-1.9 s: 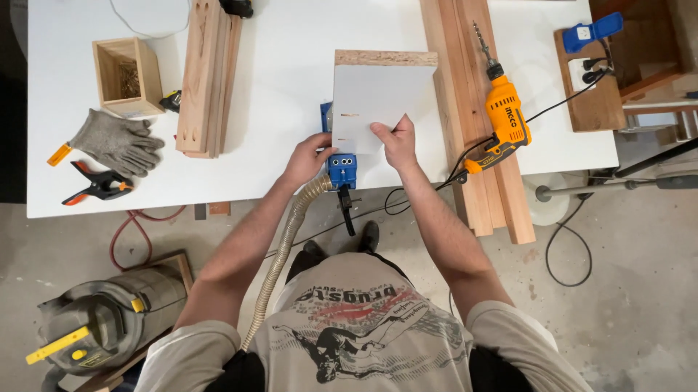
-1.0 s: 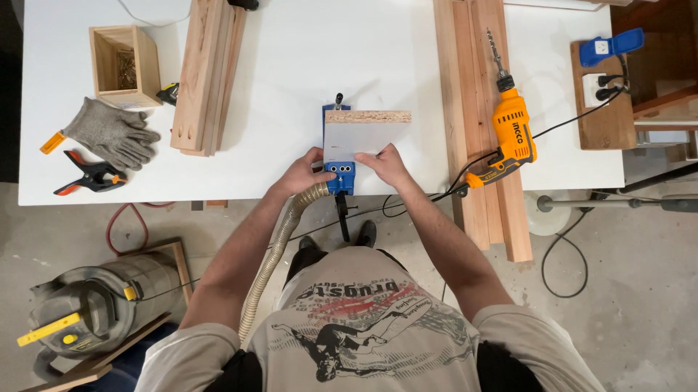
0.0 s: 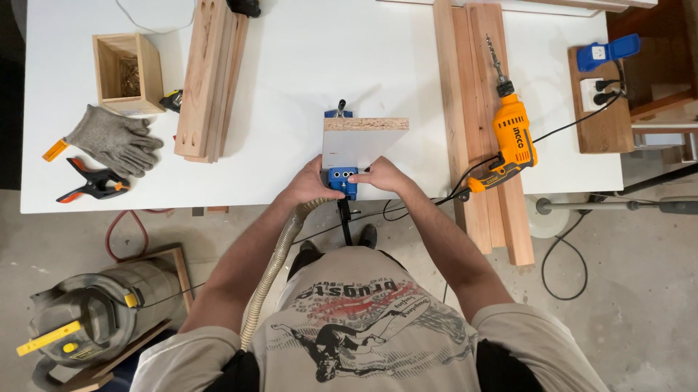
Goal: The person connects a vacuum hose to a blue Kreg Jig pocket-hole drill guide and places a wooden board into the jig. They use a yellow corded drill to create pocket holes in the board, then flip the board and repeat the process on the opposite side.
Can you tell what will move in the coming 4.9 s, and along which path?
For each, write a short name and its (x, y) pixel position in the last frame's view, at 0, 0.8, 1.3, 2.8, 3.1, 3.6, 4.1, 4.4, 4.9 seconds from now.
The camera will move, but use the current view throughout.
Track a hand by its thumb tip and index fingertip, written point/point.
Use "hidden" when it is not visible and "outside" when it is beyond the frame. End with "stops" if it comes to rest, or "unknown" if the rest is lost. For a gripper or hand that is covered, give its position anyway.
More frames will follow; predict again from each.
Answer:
yellow corded drill: (514, 134) (514, 134) (514, 134) (493, 270) (410, 286) (365, 249) (339, 235) (327, 229) (325, 213)
right hand: (326, 177)/(356, 166) (327, 114)/(325, 120) (353, 125)/(351, 101) (512, 318)/(512, 314) (443, 340)/(455, 346) (407, 296)/(417, 293) (387, 278)/(402, 286) (376, 267)/(390, 286) (371, 252)/(383, 270)

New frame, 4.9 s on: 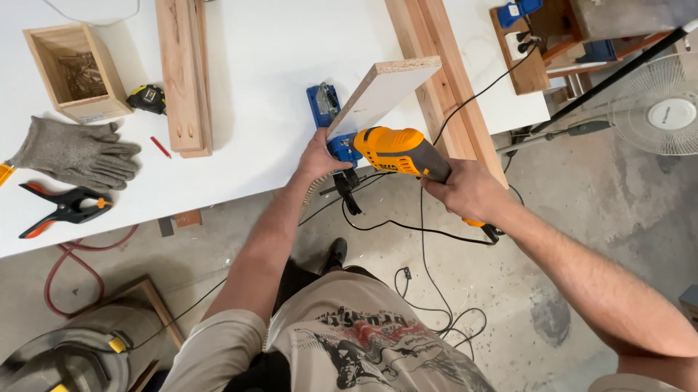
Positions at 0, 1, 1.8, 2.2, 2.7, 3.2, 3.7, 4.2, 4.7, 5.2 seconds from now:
white laminated particle board: (380, 95) (380, 95) (380, 95) (380, 95) (380, 95) (380, 95) (377, 90) (369, 91) (366, 94) (363, 93)
yellow corded drill: (397, 151) (392, 145) (525, 176) (511, 139) (483, 91) stops
left hand: (355, 166)/(329, 131) (355, 166)/(332, 133) (355, 166)/(332, 130) (356, 170)/(331, 138) (333, 177)/(303, 141) (339, 170)/(310, 131) (334, 136)/(329, 127) (337, 137)/(330, 129) stops
right hand: (428, 184)/(443, 196) (422, 184)/(437, 186) (565, 216)/(569, 216) (512, 170)/(505, 167) (480, 113)/(472, 111) (467, 121)/(460, 132) (361, 86)/(366, 87) (311, 89)/(309, 79) (350, 143)/(351, 136) (351, 143)/(350, 134)

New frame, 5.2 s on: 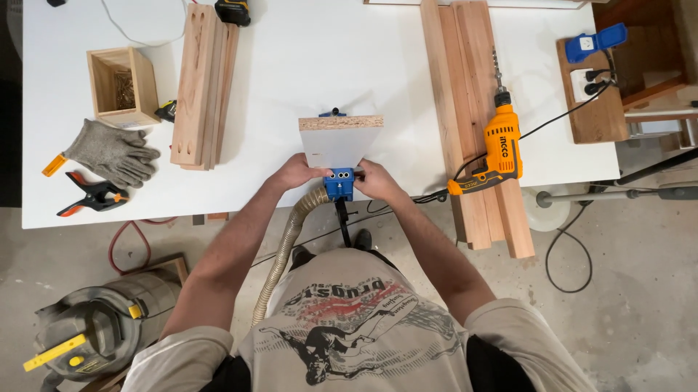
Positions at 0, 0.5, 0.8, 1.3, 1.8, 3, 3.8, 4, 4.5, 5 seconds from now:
yellow corded drill: (502, 145) (502, 145) (502, 145) (502, 145) (502, 145) (525, 238) (394, 237) (388, 229) (372, 215) (373, 209)
left hand: (335, 174)/(331, 162) (334, 175)/(330, 163) (334, 174)/(331, 162) (334, 176)/(331, 164) (338, 175)/(327, 158) (337, 207)/(316, 163) (339, 209)/(321, 169) stops
right hand: (350, 179)/(353, 169) (358, 161)/(360, 152) (317, 121)/(323, 99) (326, 128)/(312, 120) (416, 141)/(426, 133) (527, 280)/(539, 276) (421, 285)/(443, 263) (413, 276)/(438, 253) (392, 257)/(415, 233) (394, 249)/(417, 227)

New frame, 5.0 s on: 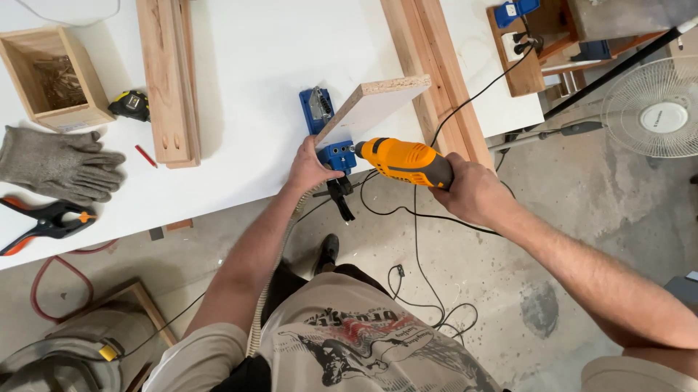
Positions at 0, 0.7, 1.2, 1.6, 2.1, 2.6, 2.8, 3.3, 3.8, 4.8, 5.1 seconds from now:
white laminated particle board: (370, 108) (370, 108) (370, 108) (370, 108) (370, 108) (370, 108) (370, 108) (370, 108) (367, 102) (401, 54) (471, 31)
yellow corded drill: (407, 162) (403, 160) (417, 163) (555, 186) (473, 109) (468, 95) (470, 95) (464, 101) stops
left hand: (346, 175)/(316, 138) (347, 175)/(319, 138) (347, 175)/(317, 138) (346, 175)/(316, 137) (333, 179)/(303, 140) (326, 186)/(291, 151) (326, 185)/(291, 150) (324, 181)/(289, 146) (324, 147)/(319, 137) (334, 35)/(331, 28) (446, 40)/(459, 36)
right hand: (435, 194)/(445, 172) (432, 190)/(441, 169) (451, 196)/(461, 172) (561, 223)/(565, 211) (465, 128)/(461, 128) (462, 113)/(455, 118) (462, 105)/(453, 122) (437, 116)/(440, 121) (304, 98)/(305, 98) (425, 89)/(429, 45) (393, 85)/(397, 77)

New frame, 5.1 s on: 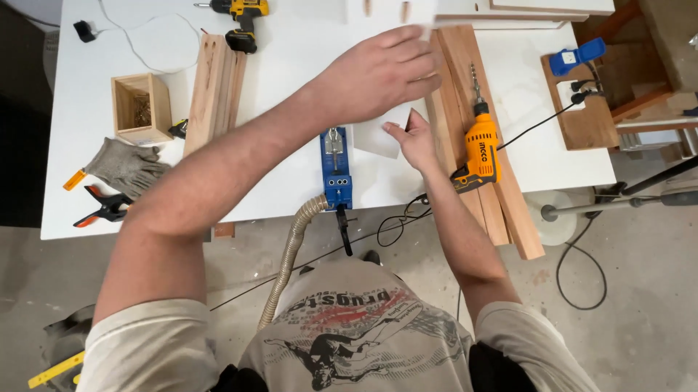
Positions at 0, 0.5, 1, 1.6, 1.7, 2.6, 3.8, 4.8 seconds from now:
white laminated particle board: (387, 71) (366, 114) (353, 145) stops
left hand: (403, 82)/(418, 78) (329, 175)/(335, 154) (333, 198)/(328, 172) (329, 190)/(326, 172) (329, 191)/(326, 172) (336, 212)/(326, 174) stops
right hand: (385, 126)/(392, 119) (363, 163)/(364, 149) (349, 174)/(349, 161) (343, 190)/(355, 170) (341, 190)/(353, 170) (333, 189)/(353, 174) (358, 147)/(361, 146) (336, 149)/(334, 129)

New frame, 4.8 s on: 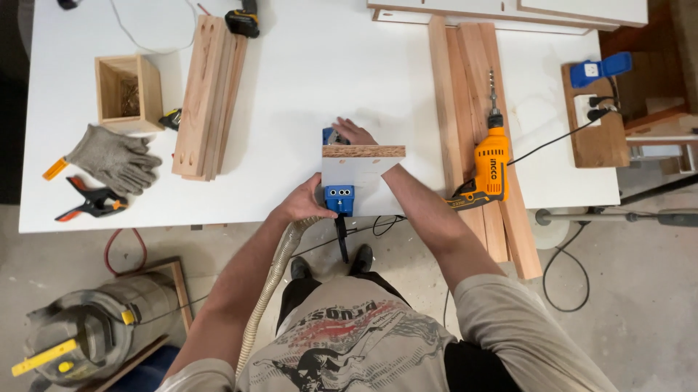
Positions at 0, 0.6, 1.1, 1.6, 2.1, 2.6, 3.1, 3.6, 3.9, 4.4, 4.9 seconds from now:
yellow corded drill: (492, 167) (497, 165) (523, 178) (453, 331) (357, 284) (338, 257) (322, 237) (329, 235) (330, 234) (332, 230) (351, 269)
right hand: (338, 148)/(337, 127) (477, 179)/(478, 184) (514, 199)/(511, 197) (474, 368)/(490, 357) (388, 318)/(413, 308) (374, 290)/(401, 277) (355, 270)/(385, 253) (354, 268)/(388, 247) (357, 269)/(387, 246) (360, 267)/(386, 243) (394, 311)/(422, 279)

